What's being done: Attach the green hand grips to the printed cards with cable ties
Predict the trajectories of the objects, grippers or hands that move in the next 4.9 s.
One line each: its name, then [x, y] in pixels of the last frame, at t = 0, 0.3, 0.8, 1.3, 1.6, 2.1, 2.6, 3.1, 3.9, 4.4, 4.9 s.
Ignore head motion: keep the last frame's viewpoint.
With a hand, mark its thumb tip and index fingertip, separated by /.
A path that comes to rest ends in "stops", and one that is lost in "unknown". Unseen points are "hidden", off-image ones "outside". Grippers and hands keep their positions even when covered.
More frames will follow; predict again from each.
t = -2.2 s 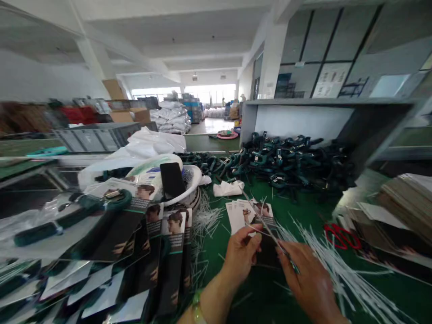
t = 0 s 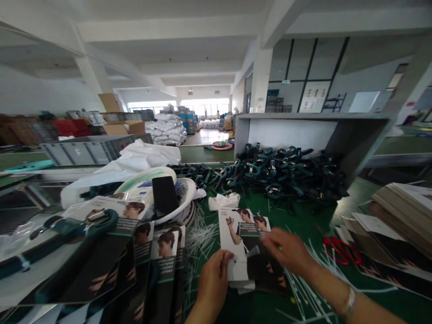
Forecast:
green hand grip: hidden [276, 193] [274, 193] [253, 223] [252, 246] [252, 247] [253, 249] [252, 250] [252, 251] [252, 249] [253, 247]
left hand: [229, 253]/[234, 259] [234, 255]/[240, 251] [238, 265]/[235, 245] [244, 274]/[237, 245] [235, 274]/[232, 239] [239, 236]/[238, 225] [253, 238]/[259, 240] [253, 238]/[257, 240] [255, 238]/[256, 240] [255, 242]/[260, 246] [250, 251]/[249, 239]
right hand: [264, 238]/[263, 242] [283, 194]/[281, 187] [274, 190]/[276, 188] [245, 200]/[248, 209] [243, 218]/[246, 228] [264, 263]/[255, 251] [257, 242]/[257, 247] [253, 243]/[257, 250] [253, 244]/[254, 245] [253, 241]/[248, 241] [258, 261]/[258, 267]

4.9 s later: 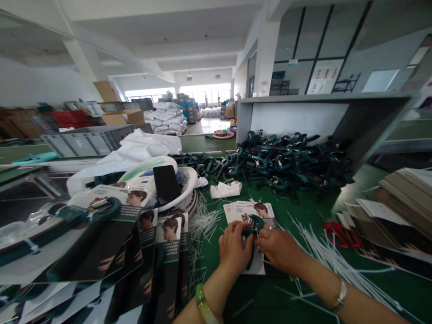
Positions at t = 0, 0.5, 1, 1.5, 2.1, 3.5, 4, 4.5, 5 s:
printed backing card: [258, 240] [258, 240] [258, 240] [258, 240] [258, 240] [258, 240] [258, 240] [258, 240] [272, 250]
white cable tie: [264, 258] [262, 259] [250, 248] [250, 248] [249, 248] [250, 243] [244, 246] [247, 247] [256, 251]
left hand: [252, 236]/[250, 225] [238, 246]/[238, 249] [243, 248]/[248, 248] [244, 250]/[248, 248] [244, 250]/[248, 248] [249, 244]/[253, 246] [242, 243]/[246, 247] [244, 251]/[244, 250] [254, 242]/[249, 243]
right hand: [260, 244]/[259, 250] [283, 271]/[274, 266] [256, 252]/[253, 254] [254, 250]/[253, 258] [254, 250]/[253, 257] [249, 248]/[244, 250] [244, 253]/[243, 256] [254, 244]/[250, 248] [261, 249]/[258, 252]

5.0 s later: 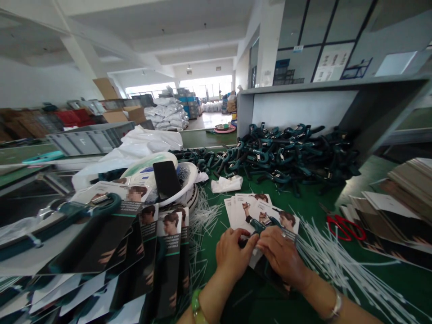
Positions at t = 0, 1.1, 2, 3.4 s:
printed backing card: [271, 243] [255, 230] [255, 229] [259, 230]
green hand grip: [262, 229] [249, 224] [250, 223] [256, 226]
white cable tie: [255, 245] [239, 240] [245, 236] hidden
left hand: [254, 235]/[249, 236] [239, 241]/[237, 236] [244, 237]/[240, 228] [249, 237]/[250, 229]
right hand: [260, 243]/[257, 245] [246, 238]/[246, 245] [252, 233]/[253, 239] [345, 227]/[340, 224]

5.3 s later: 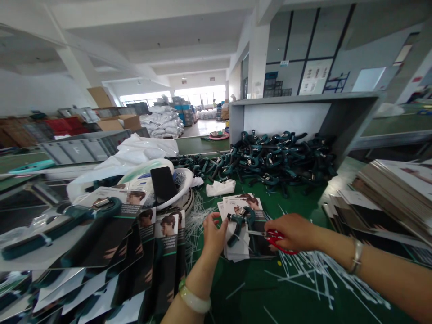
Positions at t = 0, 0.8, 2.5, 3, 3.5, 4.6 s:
printed backing card: [249, 227] [249, 227] hidden [95, 231] stops
green hand grip: [244, 225] [243, 223] hidden [86, 225] stops
red scissors: [271, 238] [259, 232] [326, 219] stops
white cable tie: hidden hidden hidden [295, 199] [298, 193] [256, 230]
left hand: [229, 220]/[225, 218] [238, 235]/[232, 237] unknown
right hand: [274, 245]/[269, 235] [263, 247]/[256, 233] [292, 218]/[295, 225] [294, 205]/[293, 211] [297, 200]/[294, 207] [272, 237]/[267, 239]

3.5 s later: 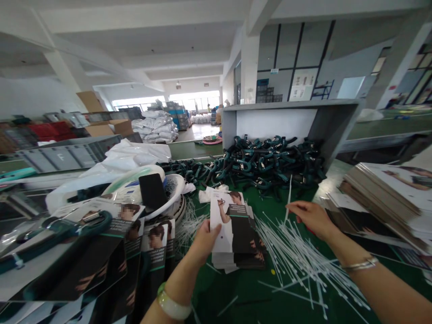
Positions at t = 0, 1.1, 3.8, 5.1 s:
printed backing card: [233, 225] [232, 232] [225, 242] [241, 239]
white cable tie: [289, 198] [249, 239] hidden hidden
left hand: [221, 225]/[219, 223] [228, 231]/[221, 222] [222, 241]/[224, 238] [223, 237]/[221, 223]
right hand: [288, 206]/[286, 212] [264, 247]/[260, 248] [232, 238]/[227, 244] [242, 218]/[237, 214]

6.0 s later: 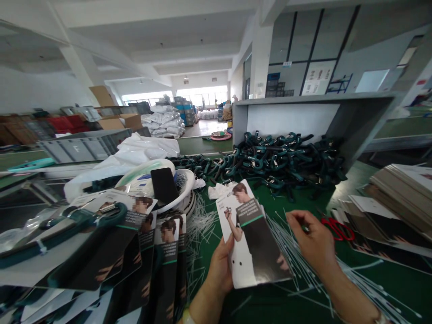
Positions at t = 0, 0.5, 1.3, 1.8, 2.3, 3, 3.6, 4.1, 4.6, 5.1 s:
printed backing card: [250, 236] [235, 247] [215, 249] [243, 238] [255, 237] [254, 237] [246, 239] [247, 236] [247, 235] [250, 232]
white cable tie: [282, 214] [250, 215] hidden hidden hidden hidden [253, 229] [253, 226] hidden hidden
left hand: [235, 234]/[237, 223] [232, 238]/[232, 237] [221, 239]/[224, 236] [230, 235]/[235, 228] [241, 236]/[237, 222] [242, 236]/[237, 223] [236, 244]/[229, 222] [237, 247]/[233, 226] [240, 254]/[232, 225] [243, 256]/[234, 226]
right hand: [282, 217]/[280, 220] [249, 217]/[245, 213] [237, 235]/[234, 241] [234, 232]/[231, 229] unknown

